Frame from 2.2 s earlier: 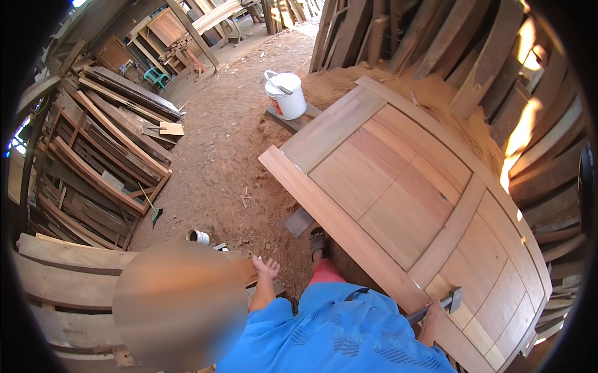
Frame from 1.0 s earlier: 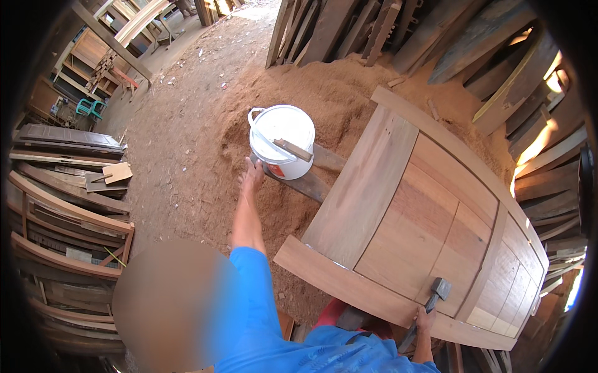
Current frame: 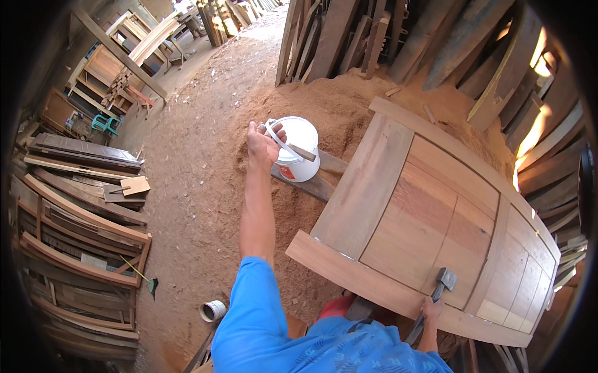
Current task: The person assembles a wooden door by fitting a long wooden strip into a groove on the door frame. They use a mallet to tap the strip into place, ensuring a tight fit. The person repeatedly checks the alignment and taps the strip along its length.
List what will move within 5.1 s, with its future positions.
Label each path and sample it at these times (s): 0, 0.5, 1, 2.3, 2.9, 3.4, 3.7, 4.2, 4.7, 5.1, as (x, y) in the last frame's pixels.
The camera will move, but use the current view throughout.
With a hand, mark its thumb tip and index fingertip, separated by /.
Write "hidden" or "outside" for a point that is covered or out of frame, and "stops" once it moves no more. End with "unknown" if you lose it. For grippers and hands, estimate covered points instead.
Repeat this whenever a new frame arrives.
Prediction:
white plastic glue bucket: (294, 150) (262, 194) (251, 293) (274, 289) stops
dark metal mallet: (438, 291) (439, 289) (438, 288) (445, 292) (384, 335) (420, 359) (438, 328) (370, 270) (301, 171) (301, 174)
left hand: (251, 123)/(269, 123) (184, 181)/(209, 169) (207, 282)/(227, 280) (264, 281)/(259, 278) (364, 285)/(372, 267) (372, 286)/(374, 265) (393, 299)/(393, 279) (374, 261)/(374, 256) (299, 184)/(295, 175) (298, 190)/(294, 174)
right hand: (428, 298)/(429, 299) (428, 292)/(428, 296) (428, 287)/(428, 291) (439, 295)/(440, 301) (369, 344)/(377, 343) (408, 363)/(409, 365) (425, 333)/(428, 333) (365, 293)/(373, 275) (410, 311)/(425, 299) (382, 306)/(391, 290)

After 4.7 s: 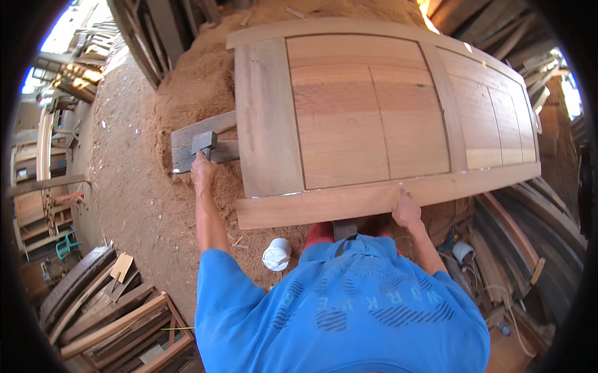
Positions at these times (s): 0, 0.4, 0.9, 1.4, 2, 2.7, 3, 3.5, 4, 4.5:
dark metal mallet: (204, 150) (209, 151) (212, 166) stops
paneled wooden door: (425, 117) (425, 117) (425, 117) (425, 117) (425, 117) (425, 117) (425, 117) (438, 106) (432, 117) (455, 121)
left hand: (212, 161)/(203, 156) (218, 165)/(205, 155) (287, 172)/(271, 154) (337, 180)/(324, 163) (425, 203)/(423, 186) (440, 186)/(444, 167) (449, 194)/(450, 177) (458, 134)/(454, 120) (436, 74)/(428, 62) (435, 68)/(422, 61)
right hand: (396, 204)/(404, 184) (364, 216)/(364, 196) (325, 224)/(326, 218) (421, 214)/(419, 216) (466, 223)/(463, 226) (468, 243)/(466, 246) (489, 197)/(487, 201) (497, 177)/(489, 179) (497, 187)/(485, 186) (512, 200)/(501, 195)

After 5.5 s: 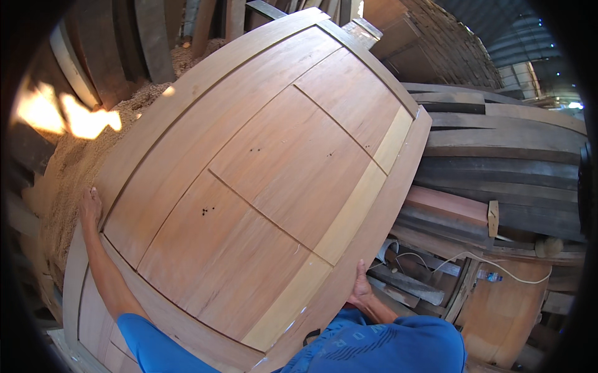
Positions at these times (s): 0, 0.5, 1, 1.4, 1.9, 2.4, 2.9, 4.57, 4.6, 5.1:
paneled wooden door: (243, 205) (243, 209) (197, 293) (195, 318) (186, 287) (192, 285) (202, 285) (227, 256) (226, 256) (232, 255)
left hand: (92, 189)/(89, 194) (116, 211)/(99, 202) outside outside/(245, 366) (246, 372)/(241, 358) outside/(244, 363) outside (76, 267)/(75, 267) (76, 266)/(76, 266) (82, 266)/(83, 268)
right hand: (364, 262)/(340, 259) (361, 263)/(336, 264) (347, 255)/(325, 266) (343, 257)/(347, 272) (309, 234)/(311, 229) (259, 261)/(255, 257) (357, 257)/(373, 251) (331, 327)/(314, 323) (330, 326)/(314, 323) (340, 322)/(322, 318)

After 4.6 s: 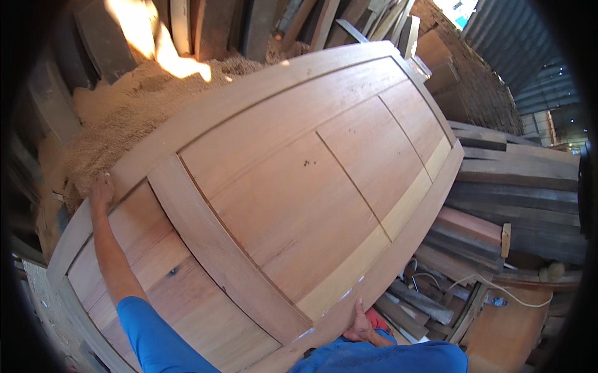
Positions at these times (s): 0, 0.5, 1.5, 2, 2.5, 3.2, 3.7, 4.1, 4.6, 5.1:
paneled wooden door: (271, 214) (281, 209) (281, 229) (306, 219) (289, 220) (293, 218) (283, 222) (290, 217) (336, 174) (334, 170)
left hand: (107, 175)/(104, 178) (115, 177)/(112, 182) (290, 361)/(289, 343) (275, 370)/(273, 352) (274, 372)/(272, 353) outside/(278, 360) (267, 364)/outside (215, 248)/(191, 250) (248, 97)/(231, 88) (252, 94)/(237, 92)
right hand: (359, 300)/(340, 300) (372, 294)/(350, 294) (376, 272)/(355, 277) (423, 201)/(409, 199) (420, 205)/(409, 205) (422, 211)/(410, 211) (422, 211)/(409, 211) (425, 212)/(411, 212) (433, 211)/(417, 213) (439, 198)/(424, 199)

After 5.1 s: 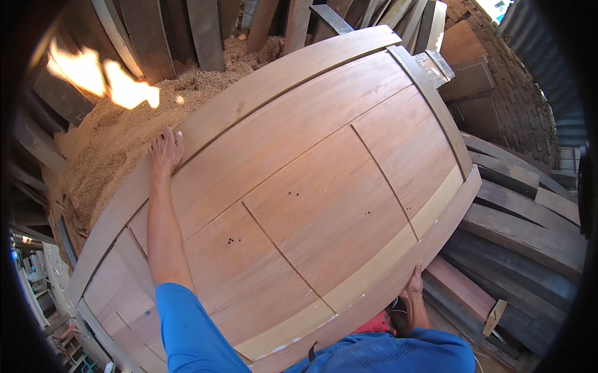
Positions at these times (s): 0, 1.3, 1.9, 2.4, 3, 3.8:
paneled wooden door: (262, 228) (251, 220) (268, 216) (236, 243) (210, 270) (231, 270)
left hand: (179, 134)/(168, 131) (181, 130)/(173, 125) (187, 136)/(171, 128) (190, 314)/(219, 313) (256, 360)/(263, 344) (249, 371)/(249, 351)
right hand: (422, 262)/(405, 256) (425, 259)/(406, 252) (426, 260)/(408, 255) (433, 218)/(441, 213) (238, 235)/(239, 223) (352, 285)/(358, 277)

